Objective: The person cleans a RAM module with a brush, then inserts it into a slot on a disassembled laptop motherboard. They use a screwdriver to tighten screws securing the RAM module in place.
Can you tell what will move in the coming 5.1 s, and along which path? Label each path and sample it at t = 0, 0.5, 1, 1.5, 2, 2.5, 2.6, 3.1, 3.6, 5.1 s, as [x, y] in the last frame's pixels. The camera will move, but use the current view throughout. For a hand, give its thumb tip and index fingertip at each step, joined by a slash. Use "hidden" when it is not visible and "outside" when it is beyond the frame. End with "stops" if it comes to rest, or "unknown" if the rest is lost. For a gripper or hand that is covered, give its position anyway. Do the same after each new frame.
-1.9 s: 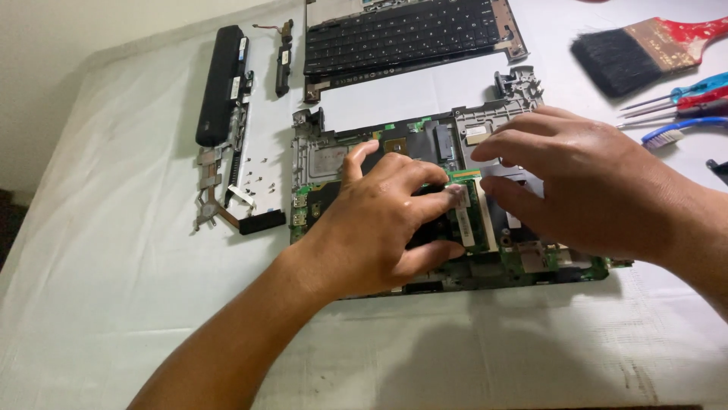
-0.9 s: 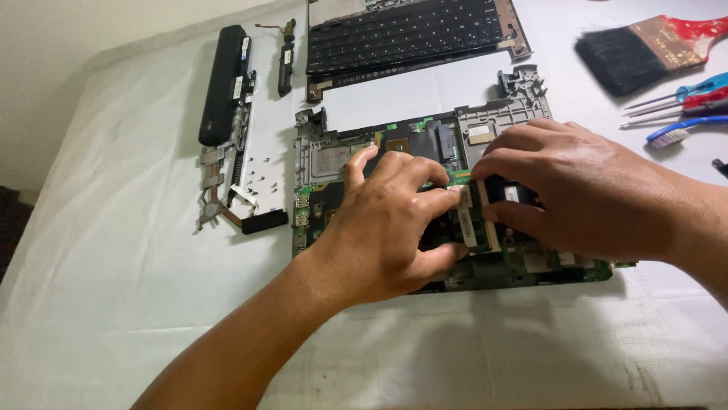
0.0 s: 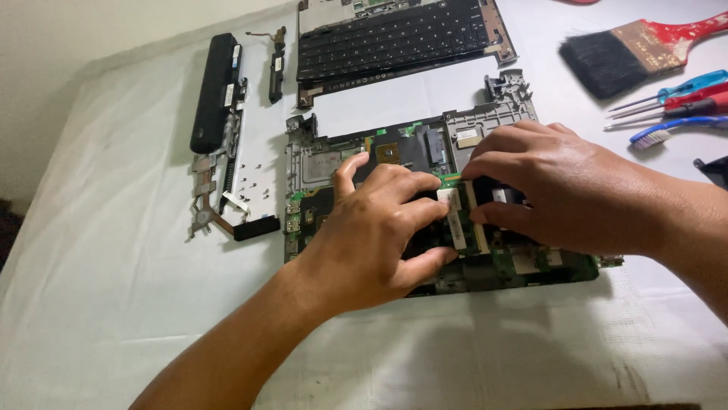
teal-handled screwdriver: [670, 93] [670, 93] [670, 93] [646, 103] [638, 108] [466, 167] [462, 173] [463, 171] [465, 174] [468, 179]
left hand: [449, 258]/[446, 214] [450, 262]/[453, 208] [455, 267]/[456, 207] [453, 263]/[456, 192] [453, 263]/[456, 184] [452, 262]/[456, 172] [452, 260]/[453, 172] [454, 260]/[456, 173] [454, 261]/[455, 173] [456, 260]/[456, 213]
right hand: [479, 219]/[459, 177] [497, 190]/[482, 154] [674, 107]/[676, 117] [661, 93]/[641, 97] [647, 92]/[648, 88] [502, 163]/[488, 159] [501, 164]/[485, 170] [519, 153]/[494, 167] [510, 169]/[498, 173] [509, 171]/[506, 191]

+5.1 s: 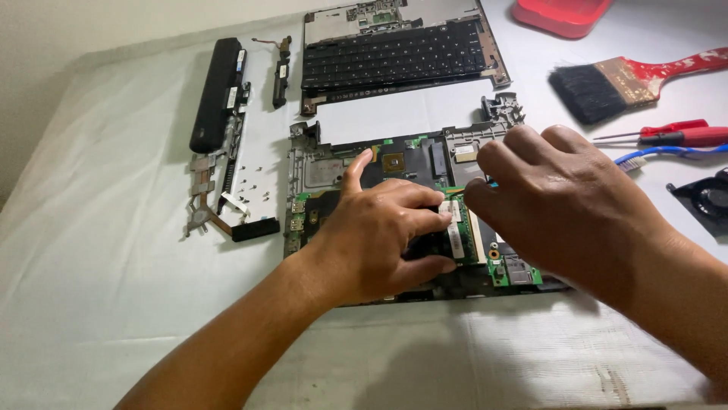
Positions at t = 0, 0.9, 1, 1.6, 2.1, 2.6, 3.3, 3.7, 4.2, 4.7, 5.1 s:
teal-handled screwdriver: [489, 184] [487, 202] [486, 207] [470, 190] [507, 171] [474, 183] [472, 183] [488, 190] [483, 240] [482, 244] [500, 215]
right hand: [504, 186]/[501, 204] [504, 199]/[499, 197] [500, 203]/[497, 204] [511, 177]/[494, 191] [525, 167]/[509, 189] [497, 163]/[496, 182] [482, 172]/[496, 177] [496, 183]/[502, 186] [485, 239]/[483, 237] [487, 241]/[487, 241] [511, 207]/[515, 213]

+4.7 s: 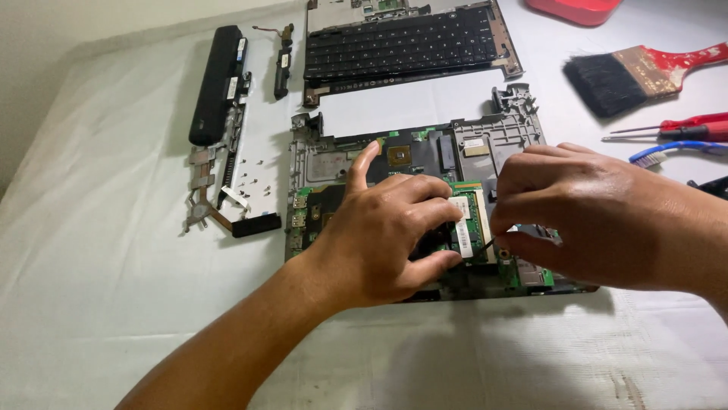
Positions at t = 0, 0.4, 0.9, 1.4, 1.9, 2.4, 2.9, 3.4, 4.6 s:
teal-handled screwdriver: [491, 243] [510, 213] [546, 220] [512, 234] [507, 236] stops
laptop motherboard: [442, 229] [442, 229] [442, 229] [442, 229] [442, 229] [442, 229] [442, 229] [449, 199] [443, 202]
left hand: [457, 260]/[459, 221] [460, 268]/[460, 215] [457, 272]/[457, 224] [454, 257]/[455, 229] [444, 249]/[470, 194] [451, 256]/[467, 191] [434, 227]/[467, 229] [439, 219]/[423, 257] [423, 238]/[420, 259]
right hand: [497, 240]/[497, 240] [523, 204]/[526, 211] [533, 223]/[542, 231] [526, 225]/[542, 235] [521, 221]/[541, 236] [522, 225]/[542, 236] [525, 224]/[542, 234] [521, 222]/[541, 235] [520, 229]/[533, 236]

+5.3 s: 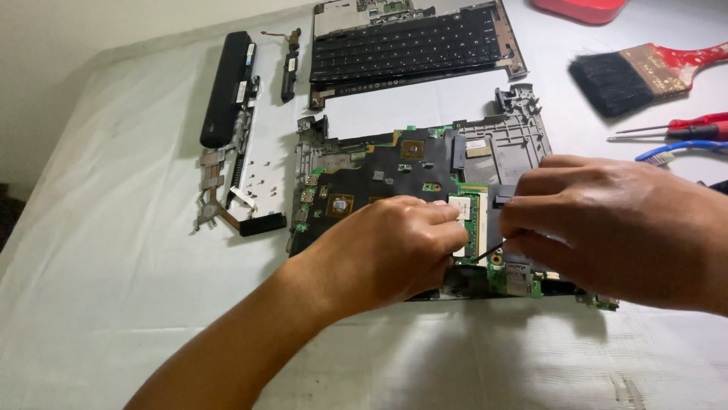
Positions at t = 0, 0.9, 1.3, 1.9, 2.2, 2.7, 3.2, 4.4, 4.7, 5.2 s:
teal-handled screwdriver: [498, 246] [482, 258] [483, 253] [486, 255] [496, 233] [507, 244] [496, 232] [488, 231] [490, 228] [507, 181]
laptop motherboard: [444, 199] [444, 198] [446, 198] [447, 223] stops
left hand: [434, 246]/[435, 254] [441, 247]/[435, 252] [442, 249]/[440, 252] [452, 266]/[466, 226] [450, 264]/[474, 216] [449, 258]/[459, 202] [447, 252]/[434, 239] [443, 250]/[443, 233] [448, 254]/[444, 233] [452, 267]/[443, 228]
right hand: [508, 243]/[521, 246] [530, 257]/[531, 266] [497, 244]/[514, 252] [497, 249]/[526, 258] [505, 220]/[522, 230] [494, 263]/[509, 253] [499, 237]/[502, 242] [499, 240]/[498, 241] [497, 235]/[499, 243] [516, 181]/[513, 182]

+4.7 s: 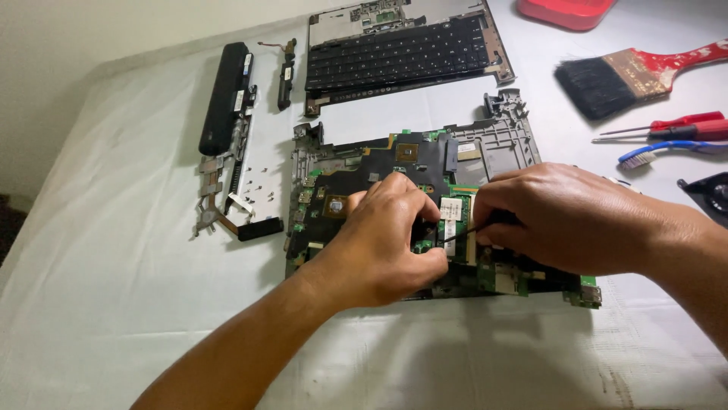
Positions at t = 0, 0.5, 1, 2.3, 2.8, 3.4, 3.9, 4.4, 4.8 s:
teal-handled screwdriver: [480, 227] [495, 181] [485, 191] [503, 159] [509, 148] [468, 171] [431, 187] [428, 194] [511, 114]
laptop motherboard: [439, 221] [439, 221] [439, 221] [439, 221] [435, 217] [429, 225] [424, 248] [421, 214] [421, 214]
green RAM module with white labels: [454, 228] [454, 228] [454, 228] [454, 228] [457, 225] [459, 236] [461, 245] [463, 234] [465, 225]
left hand: [440, 251]/[436, 232] [444, 264]/[435, 227] [449, 265]/[442, 188] [418, 296]/[431, 188] [436, 282]/[414, 232] [436, 275]/[429, 230] [441, 276]/[448, 221] [443, 276]/[444, 223] [437, 267]/[428, 240]
right hand: [487, 233]/[490, 241] [503, 181]/[502, 182] [500, 193]/[507, 193] [495, 178]/[489, 152] [484, 171]/[504, 134] [454, 183]/[456, 174] [421, 202]/[425, 181] [423, 208]/[432, 192] [493, 119]/[501, 121]

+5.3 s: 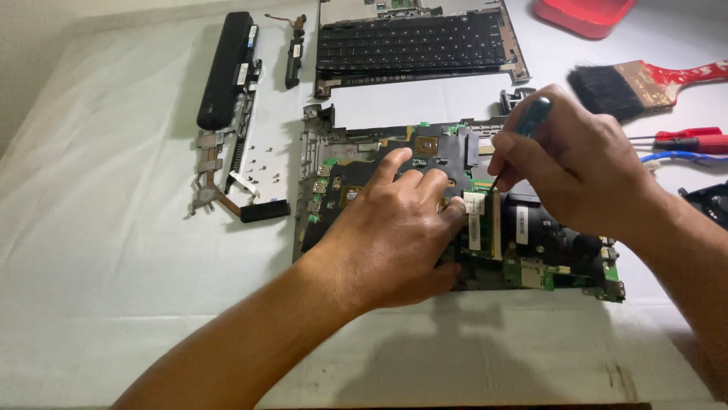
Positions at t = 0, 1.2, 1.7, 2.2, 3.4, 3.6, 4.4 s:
teal-handled screwdriver: [521, 134] [499, 153] [525, 134] [487, 152] [498, 145] [491, 163] [469, 176]
left hand: [457, 270]/[457, 212] [467, 273]/[447, 200] [468, 270]/[457, 203] [473, 272]/[459, 207] [466, 270]/[446, 215] [464, 275]/[460, 202] [462, 272]/[452, 214]
right hand: [502, 139]/[508, 139] [482, 170]/[491, 156] [501, 145]/[509, 142] [468, 162]/[472, 153] [478, 155]/[481, 149] [468, 178]/[474, 167] [454, 191]/[459, 181]

